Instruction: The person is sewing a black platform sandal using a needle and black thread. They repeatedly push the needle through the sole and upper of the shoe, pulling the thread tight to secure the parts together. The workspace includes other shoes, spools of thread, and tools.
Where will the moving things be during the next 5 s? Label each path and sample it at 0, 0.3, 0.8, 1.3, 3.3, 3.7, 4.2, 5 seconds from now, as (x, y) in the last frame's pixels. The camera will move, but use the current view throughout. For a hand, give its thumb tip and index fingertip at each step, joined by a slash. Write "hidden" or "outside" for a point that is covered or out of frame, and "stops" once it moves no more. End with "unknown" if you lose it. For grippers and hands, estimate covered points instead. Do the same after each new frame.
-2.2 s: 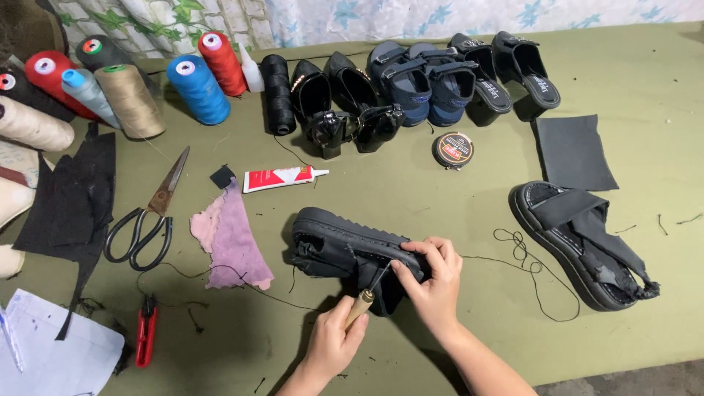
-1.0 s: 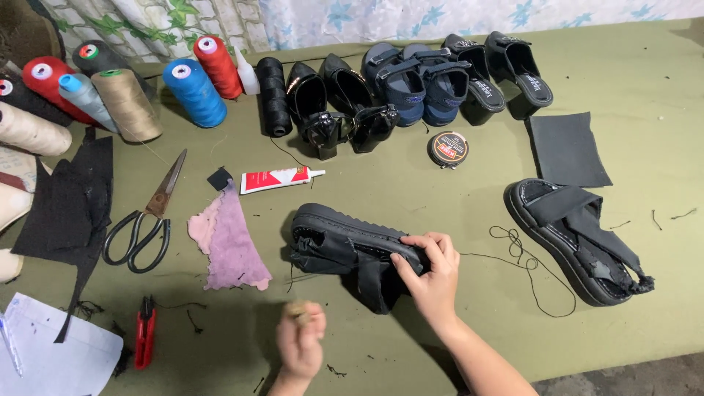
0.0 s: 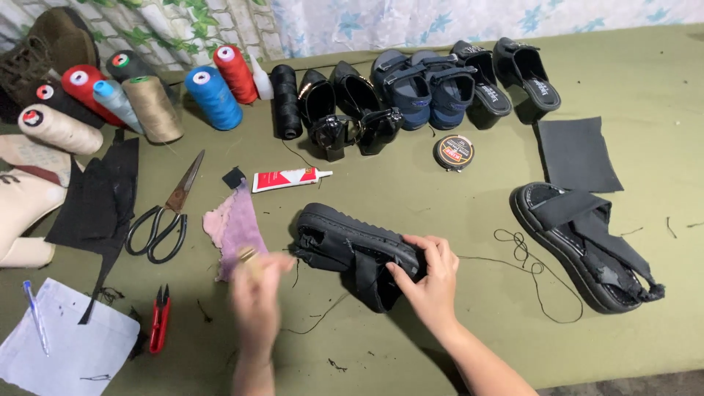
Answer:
wooden-handled sewing awl: (249, 260) (353, 199) (368, 200) (367, 201) (368, 204) (364, 206) (357, 279) (299, 331)
long black sewing thread: (518, 260) (518, 255) (507, 251) (501, 251) hidden (516, 249) (516, 249) (518, 242)
left hand: (273, 268)/(284, 267) (354, 216)/(357, 209) (364, 215)/(355, 219) (362, 215)/(353, 219) (360, 220)/(353, 225) (358, 220)/(352, 224) (362, 289)/(360, 273) (316, 320)/(317, 331)
right hand: (390, 264)/(404, 242) (392, 274)/(411, 242) (435, 250)/(424, 241) (465, 256)/(447, 266) unknown

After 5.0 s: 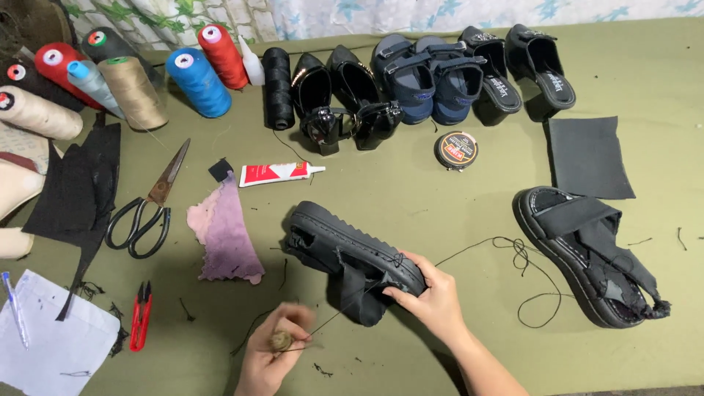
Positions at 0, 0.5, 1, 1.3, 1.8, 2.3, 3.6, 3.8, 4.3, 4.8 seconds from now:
wooden-handled sewing awl: (282, 341) (291, 336) (293, 312) (305, 296) (315, 307) (330, 284) (320, 256) (320, 255) (297, 246) (182, 277)
left hand: (300, 330)/(300, 342) (318, 353)/(317, 354) (314, 331)/(315, 337) (315, 309)/(321, 306) (334, 324)/(334, 329) (342, 307)/(342, 306) (331, 281)/(331, 290) (330, 282)/(328, 292) (310, 266)/(310, 276) (183, 292)/(186, 266)
right hand: (385, 290)/(397, 255) (387, 286)/(399, 254) (386, 287)/(399, 256) (386, 297)/(400, 259) (384, 299)/(407, 272) (391, 298)/(399, 276) (397, 294)/(403, 263) (397, 293)/(403, 263) (406, 282)/(416, 254) (401, 283)/(405, 244)

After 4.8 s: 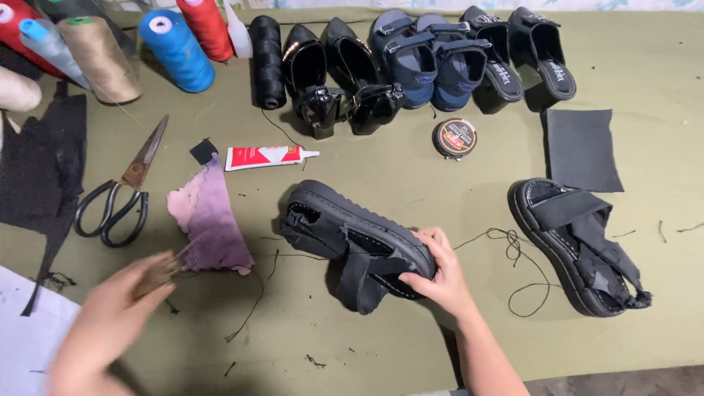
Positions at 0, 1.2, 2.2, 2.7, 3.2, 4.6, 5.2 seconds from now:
black platform sandal: (357, 242) (351, 248) (355, 250) (352, 246) (354, 247) (351, 251) (346, 260)
wooden-handled sewing awl: (165, 270) (249, 266) (365, 258) (380, 274) (378, 271) (317, 269) (349, 255)
left hand: (167, 286)/(168, 258) (256, 278)/(260, 261) (359, 242)/(355, 249) (361, 243)/(357, 261) (350, 239)/(356, 256) (312, 252)/(320, 232) (359, 261)/(347, 230)
right hand: (400, 275)/(405, 235) (400, 287)/(396, 246) (403, 286)/(396, 246) (401, 287)/(395, 246) (405, 286)/(395, 245) (402, 273)/(394, 233) (393, 286)/(393, 246)

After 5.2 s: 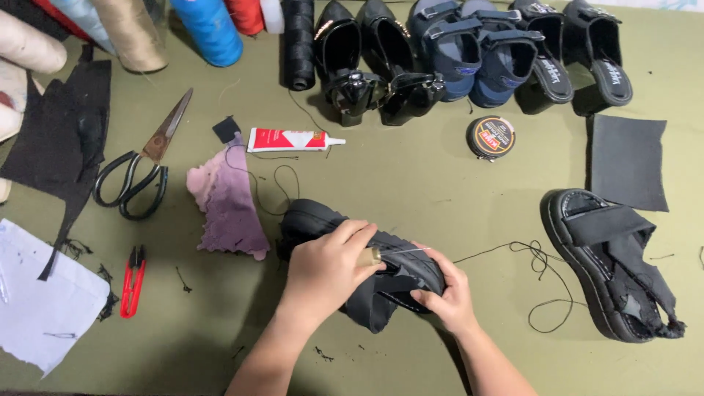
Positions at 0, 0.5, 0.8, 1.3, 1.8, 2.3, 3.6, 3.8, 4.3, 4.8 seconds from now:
black platform sandal: (365, 260) (362, 256) (359, 254) (360, 248) (360, 247) (359, 255) (358, 273) (362, 261) (375, 253) (369, 250)
wooden-handled sewing awl: (371, 256) (368, 286) (396, 349) (383, 324) (372, 312) (404, 247) (341, 361) (388, 286) (315, 242) (281, 302)
left hand: (381, 264)/(372, 230) (357, 268)/(377, 247) (380, 325)/(393, 307) (365, 322)/(379, 281) (358, 295)/(373, 275) (390, 249)/(403, 228) (344, 331)/(362, 320) (376, 282)/(393, 262) (351, 238)/(356, 209) (310, 290)/(317, 283)
right hand: (413, 292)/(416, 250) (414, 287)/(416, 243) (412, 291)/(415, 247) (423, 272)/(440, 227) (428, 271)/(453, 227) (419, 277)/(452, 227) (412, 308)/(460, 247) (417, 295)/(462, 234) (443, 265)/(465, 227) (484, 230)/(482, 227)

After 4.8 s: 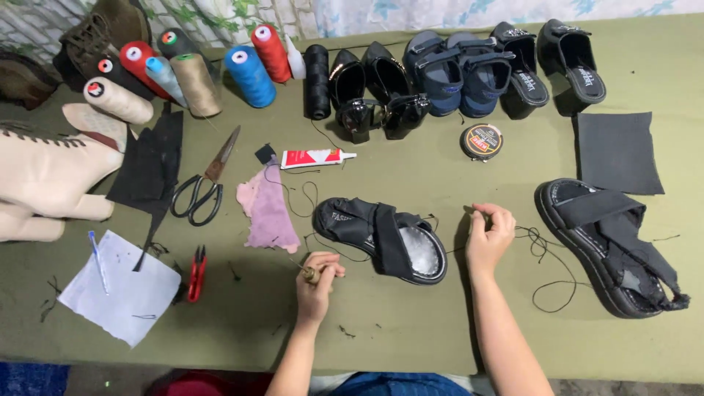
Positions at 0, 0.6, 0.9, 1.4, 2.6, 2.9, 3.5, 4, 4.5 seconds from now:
wooden-handled sewing awl: (310, 274) (363, 287) (371, 289) (281, 205) (399, 310) (399, 306) (391, 300) (386, 304) (398, 292)
left hand: (332, 265)/(338, 260) (358, 292)/(368, 266) (363, 292)/(372, 266) (307, 217)/(315, 208) (384, 305)/(407, 271) (388, 301)/(406, 270) (387, 289)/(404, 270) (375, 292)/(400, 271) (379, 289)/(393, 261)
right hand: (478, 214)/(475, 210) (465, 213)/(464, 212) (465, 212)/(464, 211) (469, 210)/(465, 209) (449, 214)/(439, 193) (432, 213)/(437, 214) (421, 253)/(427, 209) (416, 231)/(419, 225) (428, 248)/(424, 214)

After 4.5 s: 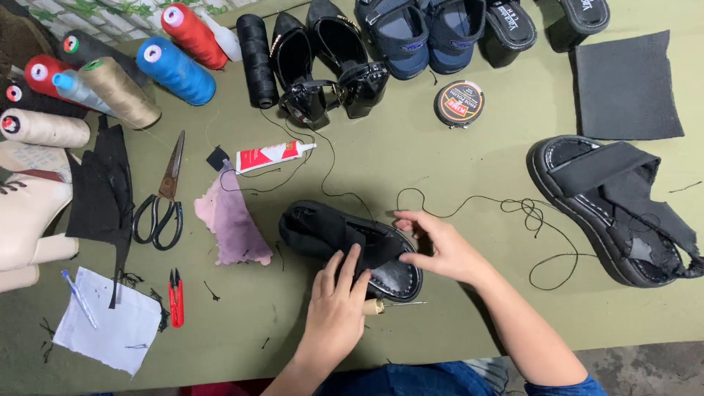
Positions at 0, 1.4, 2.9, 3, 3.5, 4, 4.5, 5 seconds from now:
wooden-handled sewing awl: (375, 307) (371, 264) (364, 269) (365, 268) (375, 260) (372, 262) (362, 266) (366, 261)
left hand: (355, 305)/(366, 274) (366, 264)/(362, 255) (356, 279)/(360, 254) (358, 277)/(361, 252) (366, 270)/(366, 247) (336, 284)/(365, 256) (339, 276)/(363, 266) (340, 281)/(365, 256)
right hand: (401, 256)/(394, 216) (403, 270)/(416, 257) (403, 266)/(390, 222) stops

